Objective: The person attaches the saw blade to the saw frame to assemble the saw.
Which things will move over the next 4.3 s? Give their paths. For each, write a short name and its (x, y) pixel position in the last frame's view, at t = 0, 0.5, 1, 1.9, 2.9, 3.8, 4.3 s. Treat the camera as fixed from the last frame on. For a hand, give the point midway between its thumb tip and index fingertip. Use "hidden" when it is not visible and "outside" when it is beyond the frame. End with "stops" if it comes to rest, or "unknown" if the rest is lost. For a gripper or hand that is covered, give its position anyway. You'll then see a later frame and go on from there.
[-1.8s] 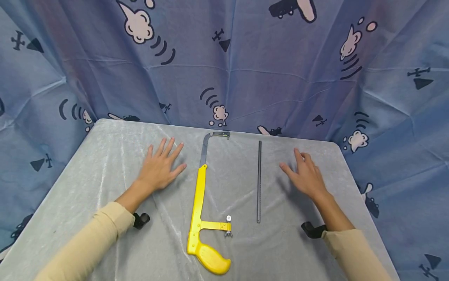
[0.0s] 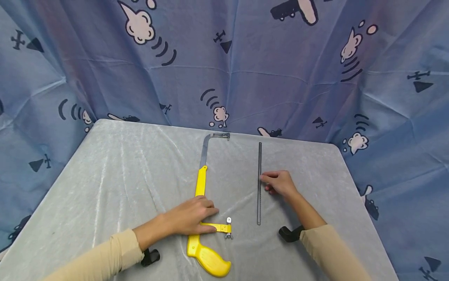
thin metal saw blade: (260, 183) (260, 183) (259, 183) (258, 182) (260, 182) (250, 179) (240, 179)
left hand: (224, 221) (224, 228) stops
right hand: (269, 176) (267, 177) (267, 177) (266, 177) (267, 175) (258, 172) (248, 172)

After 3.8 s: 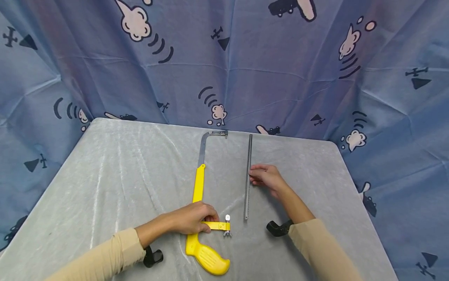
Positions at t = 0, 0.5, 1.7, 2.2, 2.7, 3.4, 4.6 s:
thin metal saw blade: (248, 177) (238, 177) (230, 173) stops
right hand: (257, 170) (247, 170) (237, 168) (237, 168) (236, 169) stops

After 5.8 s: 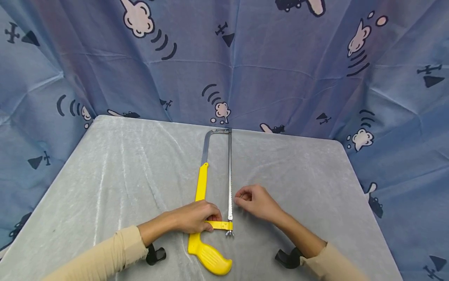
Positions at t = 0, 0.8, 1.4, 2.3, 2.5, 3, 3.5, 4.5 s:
right hand: (243, 200) (242, 231) (239, 238) (242, 239) (242, 239) (240, 239) stops

